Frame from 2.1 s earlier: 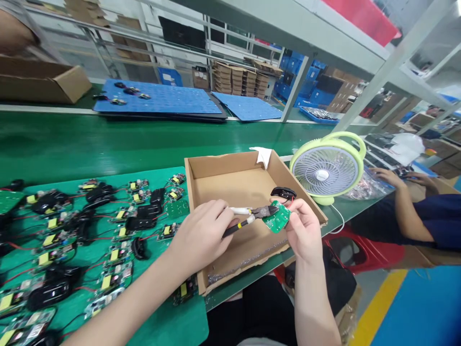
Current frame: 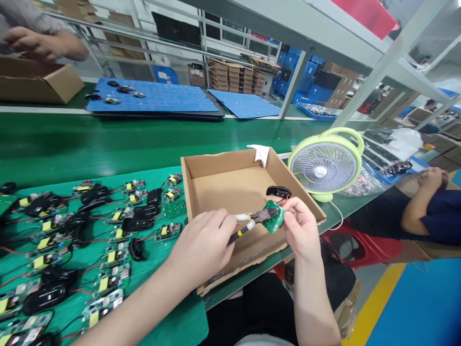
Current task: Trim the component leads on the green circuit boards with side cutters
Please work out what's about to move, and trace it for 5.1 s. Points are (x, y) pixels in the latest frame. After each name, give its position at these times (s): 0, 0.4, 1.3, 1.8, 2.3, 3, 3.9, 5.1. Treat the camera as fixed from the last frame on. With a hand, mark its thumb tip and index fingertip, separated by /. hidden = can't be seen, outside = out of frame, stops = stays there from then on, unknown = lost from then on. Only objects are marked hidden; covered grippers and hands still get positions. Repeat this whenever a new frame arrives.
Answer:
green circuit board with wired black plug: (273, 217) (276, 213) (273, 214) (273, 216) (271, 216) (273, 214) (277, 211) (278, 206)
left hand: (220, 230)/(229, 233) (224, 226)/(229, 230) (225, 230)/(230, 230) (224, 230)/(233, 230) (221, 232)/(229, 234) (225, 228)/(231, 233) (228, 228)/(237, 207) (229, 229)/(233, 216)
right hand: (283, 211)/(281, 212) (290, 202)/(286, 204) (284, 204)/(282, 207) (284, 206)/(281, 207) (283, 207)/(281, 208) (283, 206)/(282, 209) (289, 201)/(286, 205) (291, 203)/(290, 204)

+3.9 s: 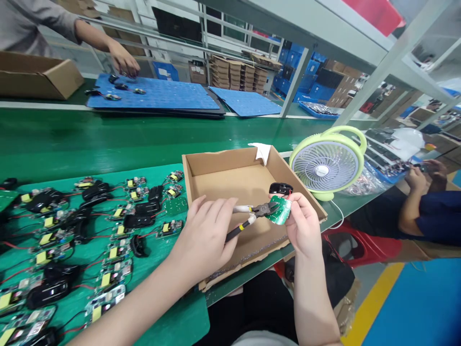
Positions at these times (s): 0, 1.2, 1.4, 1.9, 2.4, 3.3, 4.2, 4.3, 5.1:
left hand: (229, 226)/(238, 205) (231, 226)/(235, 214) (230, 224)/(233, 220) (227, 222)/(229, 225) (228, 224)/(232, 222) (230, 224)/(234, 218) (231, 223)/(234, 215) (231, 224)/(235, 215) (229, 227)/(232, 224)
right hand: (290, 200)/(287, 203) (292, 201)/(292, 203) (292, 203)/(291, 204) (290, 206)/(290, 207) (291, 207)/(291, 208) (294, 208)/(293, 209) (296, 203)/(294, 206) (295, 203)/(294, 206) (293, 210)/(293, 211)

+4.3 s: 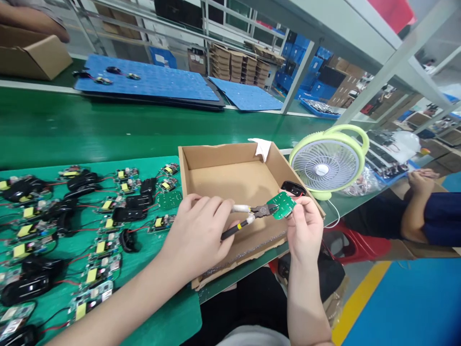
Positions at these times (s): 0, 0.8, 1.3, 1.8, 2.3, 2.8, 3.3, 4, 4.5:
left hand: (228, 221)/(232, 211) (226, 224)/(229, 221) (225, 224)/(228, 221) (230, 222)/(232, 212) (229, 222)/(234, 214) (227, 222)/(233, 212) (222, 229)/(231, 218) (219, 226)/(229, 225) (219, 227)/(228, 229)
right hand: (295, 203)/(293, 205) (292, 209)/(292, 210) (293, 212)/(292, 211) (300, 213)/(298, 211) (305, 209)/(301, 209) (300, 213)/(297, 212) (298, 213)/(295, 213) (298, 217)/(296, 215) (293, 212)/(293, 212)

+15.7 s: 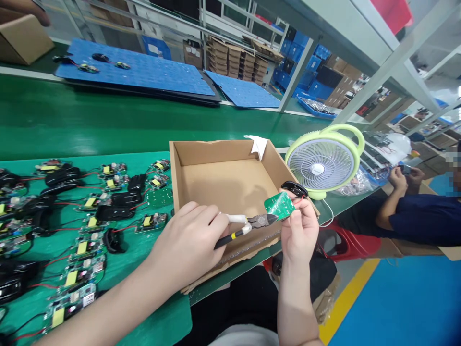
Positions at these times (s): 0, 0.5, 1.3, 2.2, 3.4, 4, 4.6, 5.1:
side cutters with taped handles: (246, 224) (248, 224) (244, 213) (249, 221) stops
green circuit board with wired black plug: (279, 207) (278, 208) (284, 214) (276, 225) stops
left hand: (213, 226)/(216, 237) (218, 224)/(218, 235) (219, 220)/(219, 226) (224, 224)/(224, 225) (218, 226)/(221, 230) (219, 223)/(221, 228) (214, 227)/(220, 232) (221, 222)/(221, 229)
right hand: (294, 208)/(291, 210) (292, 210)/(290, 211) (299, 203)/(290, 206) (290, 211)/(282, 215) stops

